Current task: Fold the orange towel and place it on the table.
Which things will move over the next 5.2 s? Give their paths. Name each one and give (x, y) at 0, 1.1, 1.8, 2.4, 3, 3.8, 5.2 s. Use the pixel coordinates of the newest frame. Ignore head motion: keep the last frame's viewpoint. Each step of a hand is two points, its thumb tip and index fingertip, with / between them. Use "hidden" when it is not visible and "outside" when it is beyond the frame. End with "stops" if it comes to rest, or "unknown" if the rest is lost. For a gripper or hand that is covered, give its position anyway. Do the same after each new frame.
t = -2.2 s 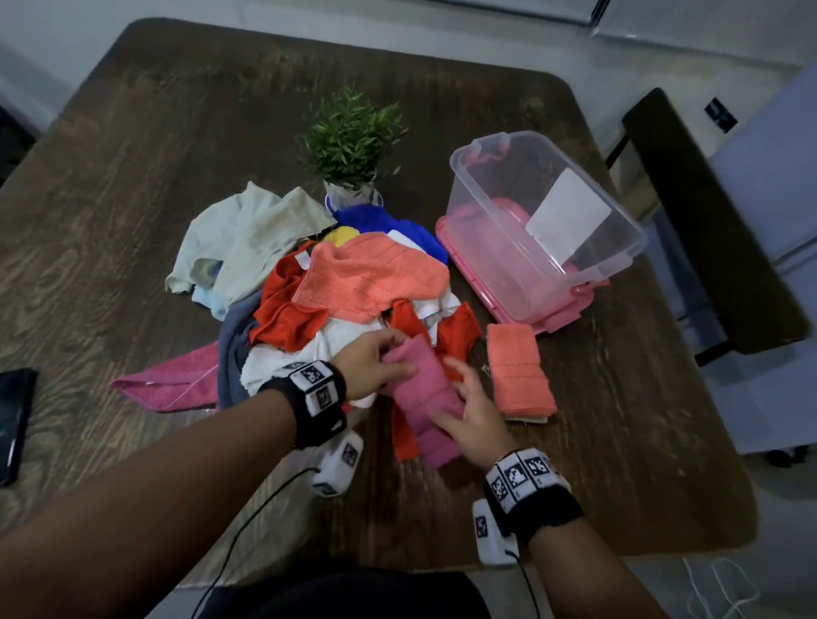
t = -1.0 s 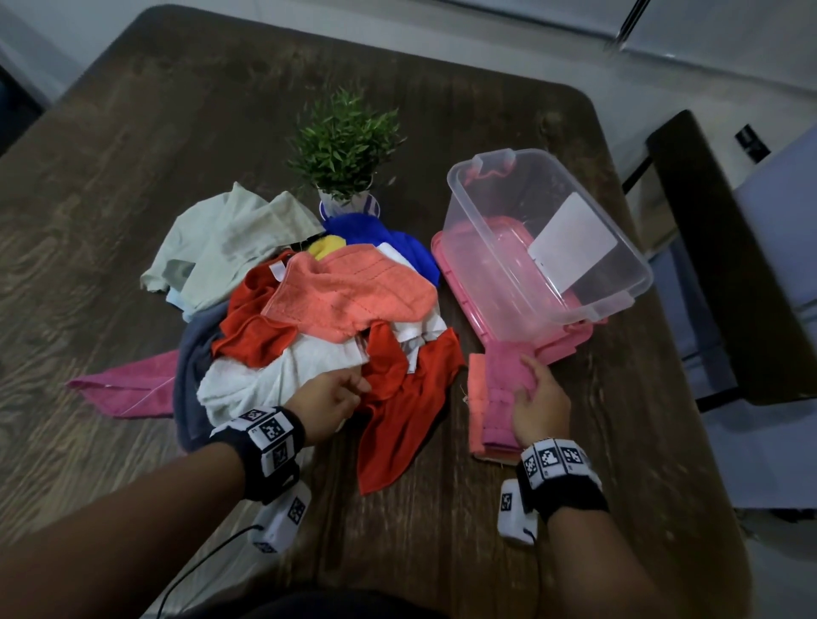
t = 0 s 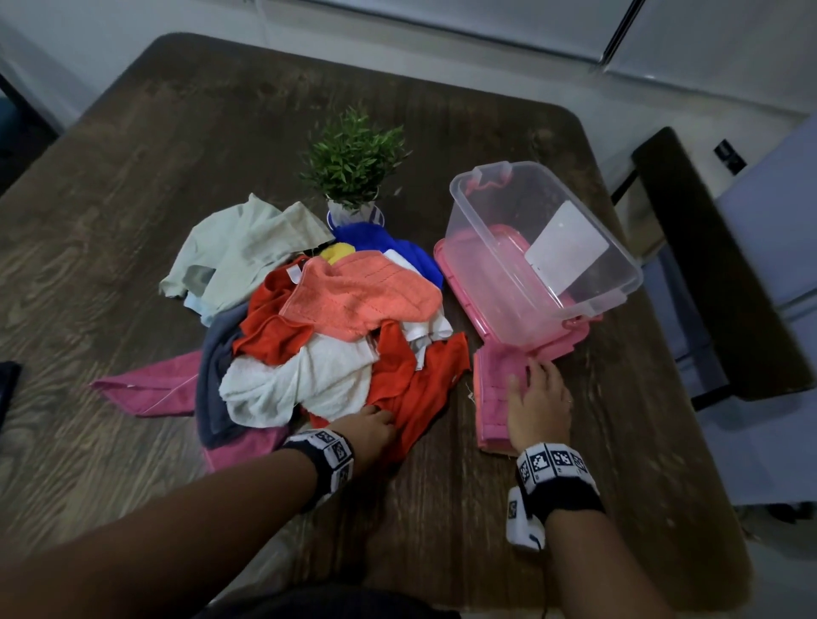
red towel: (415, 387) (261, 315) (311, 450) (333, 492) (324, 416) (312, 352) (352, 483)
left hand: (388, 445)/(389, 432) (229, 177)/(243, 180) (273, 321)/(278, 324) (269, 496)/(249, 488) (264, 355)/(260, 357) (235, 255)/(247, 256) (320, 437)/(329, 438)
right hand: (512, 375)/(528, 358) (477, 268)/(481, 266) (448, 371)/(449, 363) (430, 528)/(432, 516) (447, 411)/(451, 404) (480, 341)/(485, 322) (418, 444)/(428, 440)

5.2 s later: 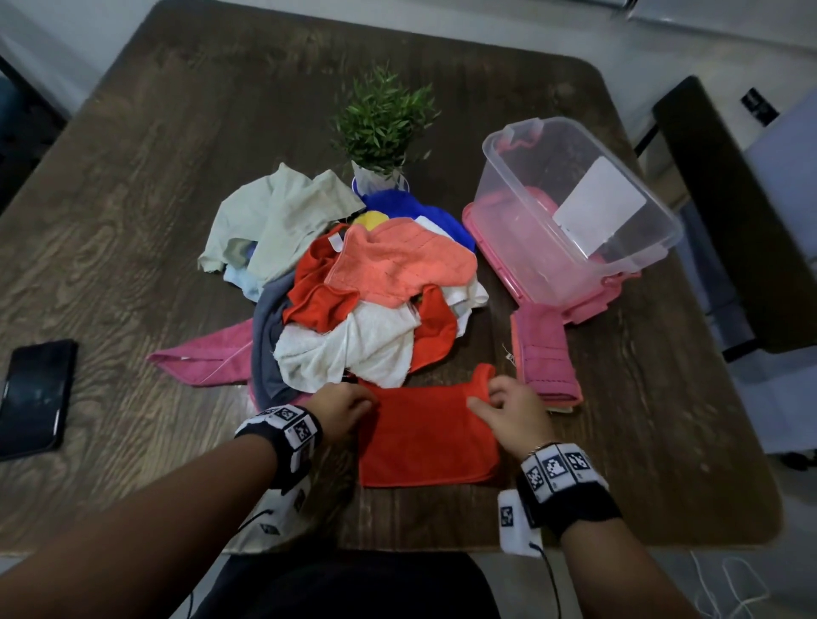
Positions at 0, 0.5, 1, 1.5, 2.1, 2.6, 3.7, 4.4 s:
red towel: (425, 434) (402, 437) (394, 437) (405, 424) (410, 411) (386, 416) (608, 346) (608, 384)
left hand: (370, 400)/(377, 400) (369, 404)/(362, 408) (380, 400)/(383, 381) (388, 446)/(391, 430) (376, 393)/(380, 380) (386, 410)/(381, 387) (523, 407)/(544, 372) (360, 281)/(338, 253)
right hand: (467, 401)/(477, 397) (440, 407)/(453, 415) (430, 424)/(446, 413) (425, 499)/(414, 439) (436, 413)/(438, 399) (388, 437)/(397, 389) (579, 370)/(590, 340) (505, 341)/(494, 334)

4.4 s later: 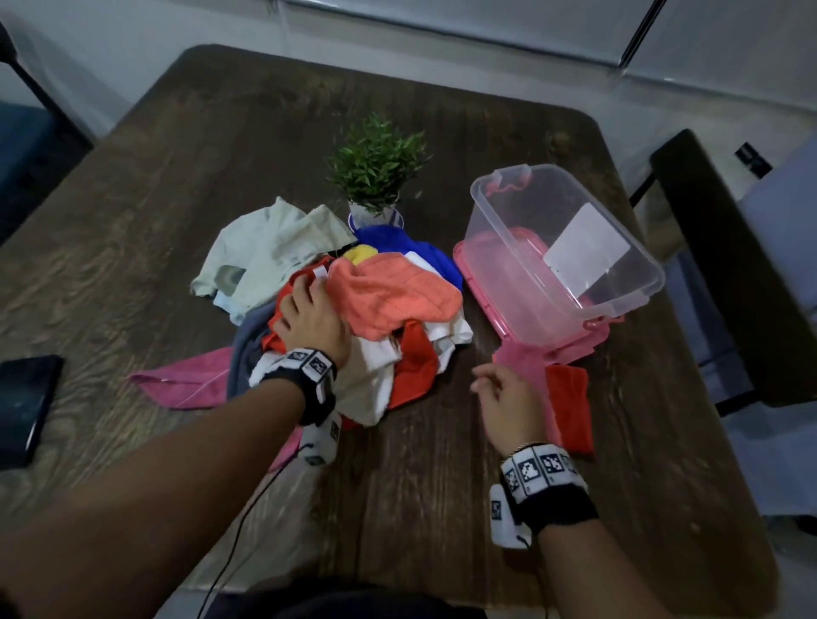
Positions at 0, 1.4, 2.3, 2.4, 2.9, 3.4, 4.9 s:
coral orange towel: (389, 294) (389, 279) (382, 281) (379, 274) (404, 269) (361, 389) (392, 409)
left hand: (342, 312)/(323, 284) (366, 196)/(390, 177) (273, 143)/(287, 142) (258, 133)/(274, 129) (231, 121)/(238, 114) (299, 325)/(297, 318) (291, 340)/(295, 345)
right hand: (482, 380)/(471, 372) (345, 313)/(380, 262) (476, 269)/(479, 260) (507, 244)/(503, 237) (563, 201)/(575, 192) (464, 370)/(461, 364) (500, 381)/(499, 374)

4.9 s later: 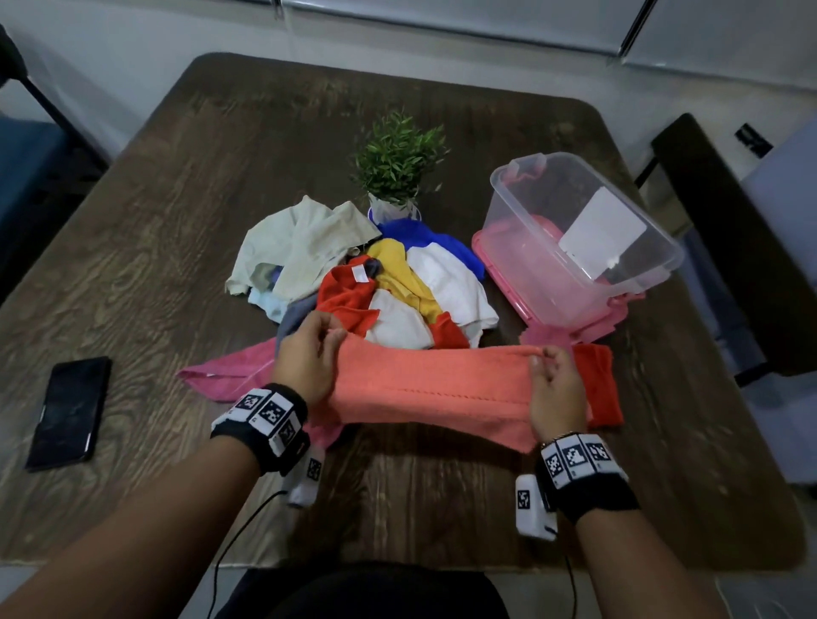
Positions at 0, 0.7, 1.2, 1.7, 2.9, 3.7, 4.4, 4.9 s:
coral orange towel: (431, 391) (419, 448) (416, 452) (410, 447) (429, 415) (420, 398) (423, 440) (419, 456)
left hand: (337, 328)/(340, 332) (339, 436)/(323, 421) (397, 395)/(394, 424) (374, 403)/(368, 407) (406, 415)/(409, 384) (415, 363)/(434, 365) (389, 437)/(393, 409) (388, 430)/(380, 415)
right hand: (536, 357)/(534, 352) (500, 447)/(500, 439) (428, 429)/(428, 403) (461, 437)/(464, 432) (451, 420)/(453, 392) (427, 384)/(432, 347) (456, 414)/(452, 397) (446, 419)/(443, 416)

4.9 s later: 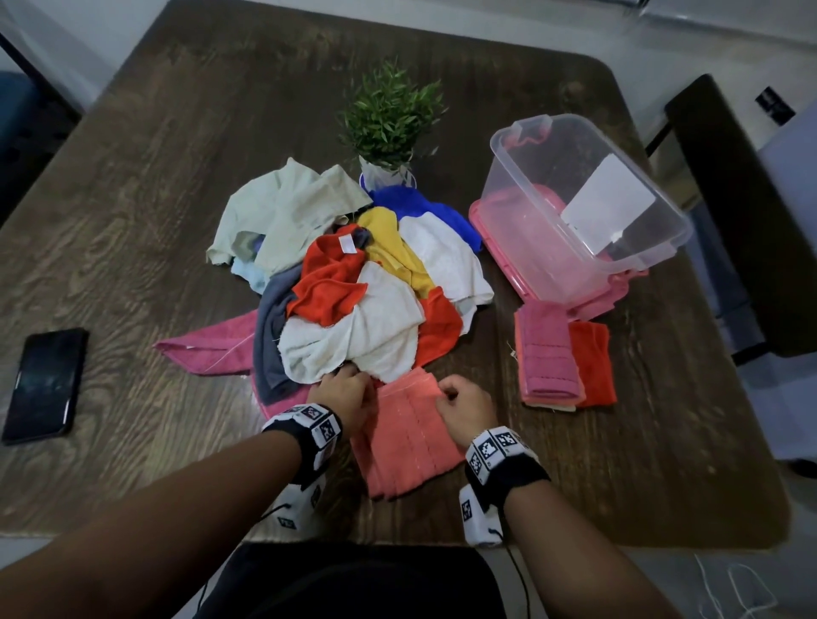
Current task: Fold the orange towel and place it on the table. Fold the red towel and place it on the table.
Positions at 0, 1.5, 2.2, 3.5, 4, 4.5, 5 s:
coral orange towel: (407, 434) (392, 424) (401, 434) (577, 336) (572, 340) (560, 337) (550, 347)
left hand: (376, 408)/(369, 392) (390, 401)/(375, 405) (394, 425)/(396, 369) (578, 356)/(532, 331) (543, 343)/(533, 323) (469, 321)/(482, 317) (314, 277)/(312, 261)
right hand: (436, 397)/(433, 394) (385, 457)/(385, 441) (422, 429)/(410, 416) (572, 346)/(584, 313) (568, 346)/(574, 320) (534, 351)/(541, 314) (419, 328)/(415, 316)

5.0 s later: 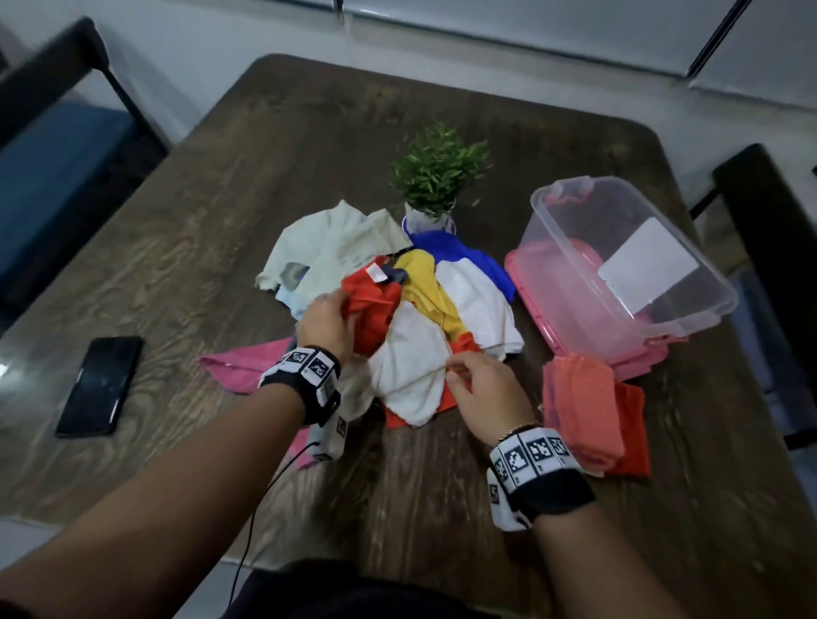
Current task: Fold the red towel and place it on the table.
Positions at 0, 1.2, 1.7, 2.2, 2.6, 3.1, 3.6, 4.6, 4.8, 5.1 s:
red towel: (369, 304) (439, 297) (423, 331) (387, 388) (392, 407) (382, 396) (375, 338) (393, 355) (404, 383) (428, 393)
left hand: (353, 311)/(353, 297) (332, 246)/(322, 249) (308, 209)/(311, 204) (317, 351)/(326, 351) (328, 378)/(318, 373) (301, 343)/(302, 332) (282, 297)/(281, 276) (282, 272)/(287, 262) (296, 295)/(300, 290) (319, 379)/(321, 379)
right hand: (449, 372)/(445, 360) (575, 206)/(560, 204) (584, 274)/(575, 273) (506, 392)/(496, 389) (473, 402)/(479, 390) (466, 382)/(467, 360) (489, 350)/(496, 329) (563, 349)/(561, 333) (563, 362)/(557, 346) (566, 444)/(551, 442)

